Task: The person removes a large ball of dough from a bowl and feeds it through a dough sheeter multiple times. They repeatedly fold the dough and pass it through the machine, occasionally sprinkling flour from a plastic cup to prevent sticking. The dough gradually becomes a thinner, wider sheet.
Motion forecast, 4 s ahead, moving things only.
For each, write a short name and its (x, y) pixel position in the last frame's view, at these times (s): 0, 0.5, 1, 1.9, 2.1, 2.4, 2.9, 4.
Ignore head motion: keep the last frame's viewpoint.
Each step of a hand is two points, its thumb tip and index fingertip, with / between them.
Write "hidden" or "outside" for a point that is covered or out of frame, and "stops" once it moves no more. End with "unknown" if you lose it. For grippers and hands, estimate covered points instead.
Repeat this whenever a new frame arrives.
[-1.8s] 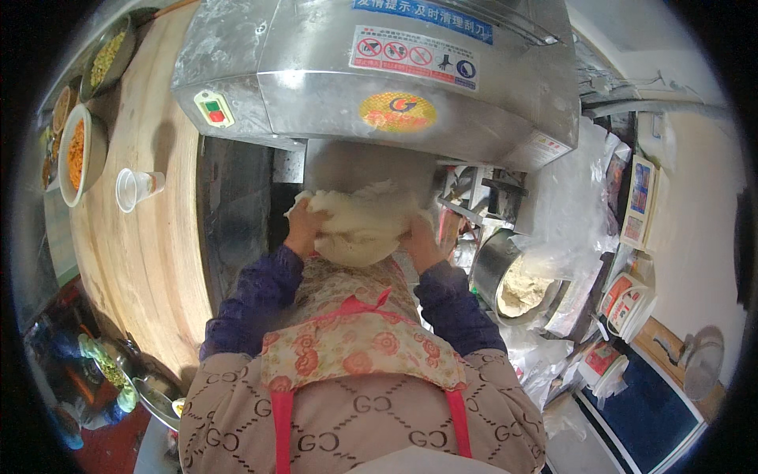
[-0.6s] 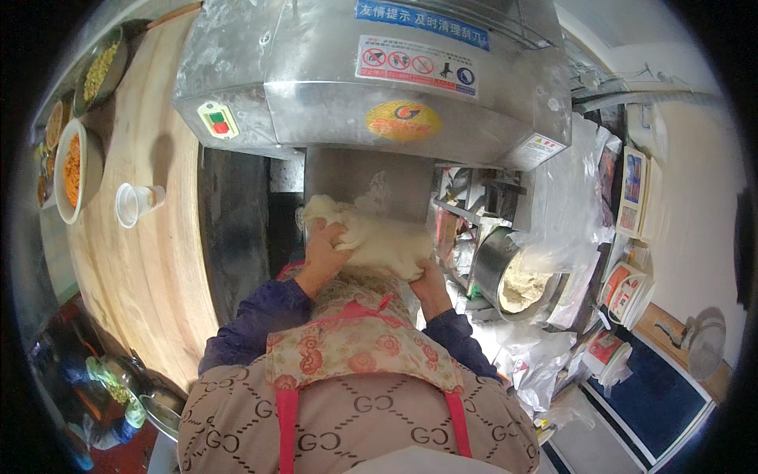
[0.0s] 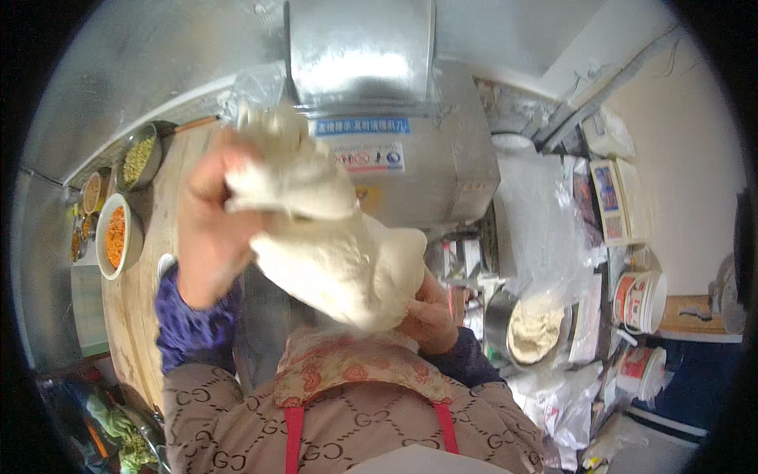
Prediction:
large piece of white dough: (326, 231) (347, 24) (349, 61) (370, 79) (362, 83) (362, 83) (373, 237) (371, 273)
left hand: (276, 213)/(271, 166) outside (381, 99)/(399, 75) (327, 75)/(320, 65) (245, 90)/(238, 71) (253, 243)/(257, 233) (287, 325)/(293, 315) (353, 293)/(348, 282)
right hand: (406, 302)/(390, 248) (376, 83)/(366, 66) (311, 176)/(298, 169) (426, 296)/(419, 288) (411, 302)/(410, 292) (396, 282)/(394, 271) (390, 246)/(389, 235) (405, 310)/(400, 306)

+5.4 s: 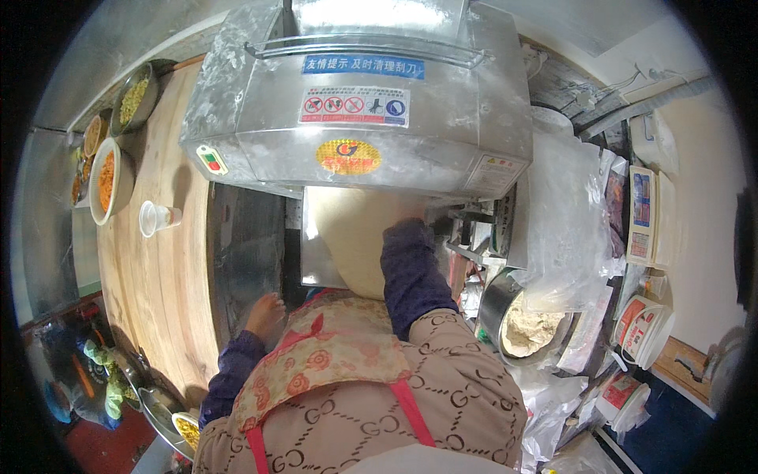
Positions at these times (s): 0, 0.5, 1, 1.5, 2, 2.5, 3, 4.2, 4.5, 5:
large piece of white dough: (353, 235) (352, 235) (366, 236) (363, 238) (374, 236) (368, 230) (366, 218) (358, 242) (376, 153) outside
left hand: (272, 296)/(276, 295) (265, 311)/(268, 309) (265, 308)/(268, 304) (279, 297)/(283, 293) (346, 274)/(343, 266) (338, 256)/(340, 246) (343, 210)/(316, 197) (332, 270)/(319, 231) (270, 253)/(214, 157) outside
right hand: (396, 199)/(401, 190) (395, 196)/(400, 188) (404, 196)/(409, 186) (412, 233)/(412, 221) (397, 289)/(401, 284) (404, 252)/(406, 239) (383, 214)/(391, 195) (388, 278)/(399, 259) (450, 228)/(415, 184) (389, 59)/(415, 23)

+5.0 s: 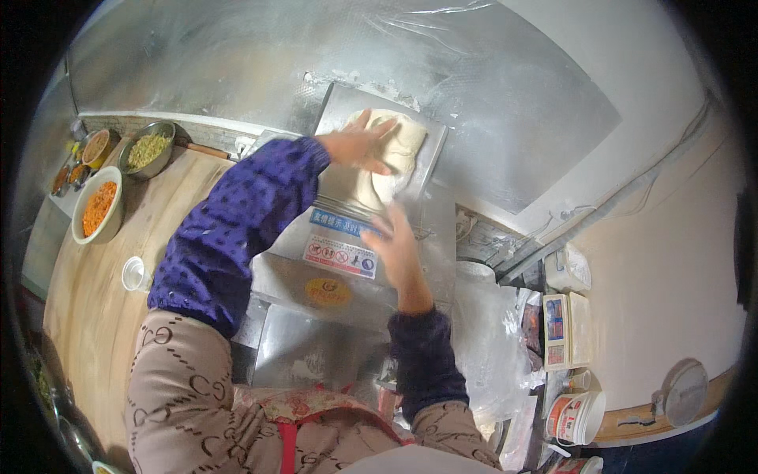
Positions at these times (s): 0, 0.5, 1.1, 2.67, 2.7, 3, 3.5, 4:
large piece of white dough: (381, 160) (312, 340) (312, 340) (312, 340) (312, 340) (312, 340) (305, 337) (308, 342)
left hand: (388, 172)/(394, 120) (288, 258)/(301, 232) (242, 336)/(243, 321) (233, 370)/(235, 361) (233, 371)/(234, 362) (229, 379)/(231, 369) (222, 395)/(221, 385) (255, 387)/(254, 379)
right hand: (372, 230)/(391, 205) (424, 283)/(448, 265) (409, 241)/(422, 213) (416, 274)/(411, 274) (404, 288)/(400, 286) (344, 348)/(345, 347) (315, 360)/(316, 339) (313, 360)/(312, 349)

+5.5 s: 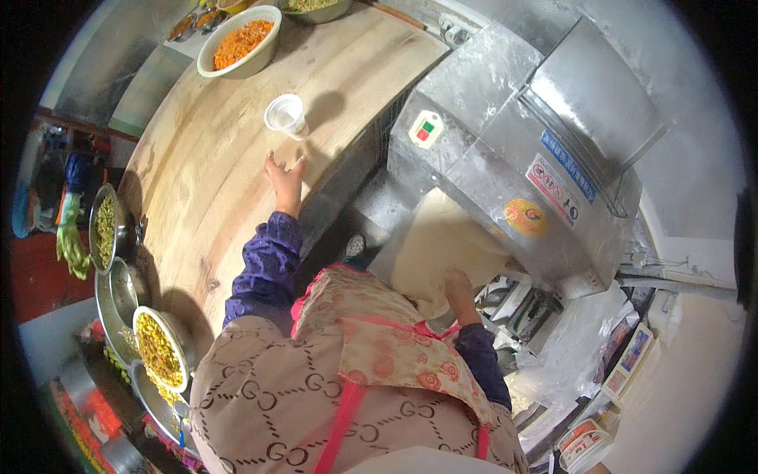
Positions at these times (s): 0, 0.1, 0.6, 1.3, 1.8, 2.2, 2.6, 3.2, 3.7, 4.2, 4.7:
large piece of white dough: (441, 249) (443, 249) (443, 251) (460, 255) (460, 255) (460, 255) (460, 255) (460, 255) (460, 255) (464, 259) (478, 270)
clear plastic cup of flour: (288, 117) (286, 118) (313, 128) (433, 273) (437, 273) (417, 252) (375, 202) (271, 141) (270, 142) (277, 142) (277, 142)
left hand: (306, 160)/(273, 151) (308, 146)/(271, 133) (327, 142)/(318, 125) (404, 281)/(428, 258) (411, 277)/(427, 259) (397, 265)/(401, 243) (368, 227)/(364, 206) (285, 148)/(267, 136) (287, 152)/(275, 142) (422, 256)/(429, 248) (447, 230)/(448, 218)
right hand: (445, 287)/(445, 275) (442, 287)/(445, 276) (438, 276)/(441, 268) (415, 282)/(412, 274) (424, 278)/(421, 275) (431, 280)/(434, 266) (444, 254)/(447, 243) (462, 268)/(466, 270) (442, 278)/(441, 266) (436, 301)/(436, 290) (425, 303)/(431, 284)

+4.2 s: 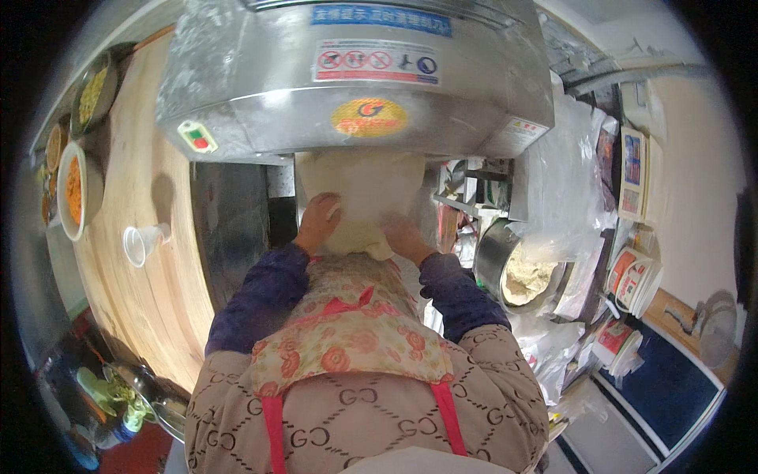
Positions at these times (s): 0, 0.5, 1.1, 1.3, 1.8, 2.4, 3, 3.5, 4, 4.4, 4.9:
large piece of white dough: (361, 196) (383, 196) (363, 200) (370, 193) (376, 199) (377, 200) (363, 199) (365, 191) (366, 183) (362, 184) (363, 202)
left hand: (336, 210)/(338, 197) (345, 164)/(340, 152) (310, 153)/(310, 140) (307, 157)/(307, 146) (306, 159)/(309, 148) (340, 196)/(342, 157) (332, 251)/(342, 234) (329, 205)/(331, 203) (338, 208)/(310, 186) (331, 188)/(324, 187) (326, 232)/(333, 229)
right hand: (388, 232)/(381, 222) (375, 246)/(367, 225) (343, 176)/(341, 157) (355, 204)/(354, 185) (375, 193)/(365, 182) (372, 204)/(366, 182) (391, 237)/(382, 224) (395, 217)/(390, 205) (388, 218)/(405, 185) (382, 197)/(409, 175) (391, 215)/(406, 191)

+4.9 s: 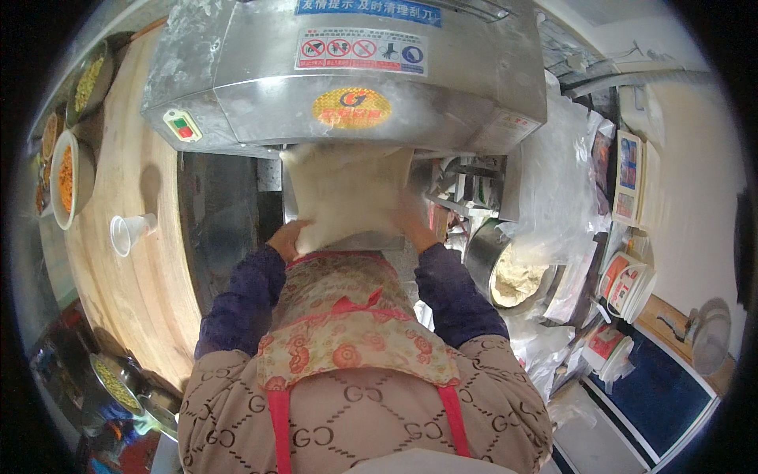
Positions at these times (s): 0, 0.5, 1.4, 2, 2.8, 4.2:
large piece of white dough: (347, 196) (350, 195) (350, 192) (352, 202) (357, 193) (356, 209)
left hand: (312, 227)/(320, 224) (295, 236)/(301, 221) (322, 196)/(297, 177) (305, 229)/(309, 230) (318, 217)/(312, 178) (314, 212)/(317, 203)
right hand: (378, 211)/(394, 187) (381, 224)/(381, 205) (373, 195)/(398, 178) (382, 226)/(396, 214) (393, 214)/(391, 175) (405, 229)/(399, 214)

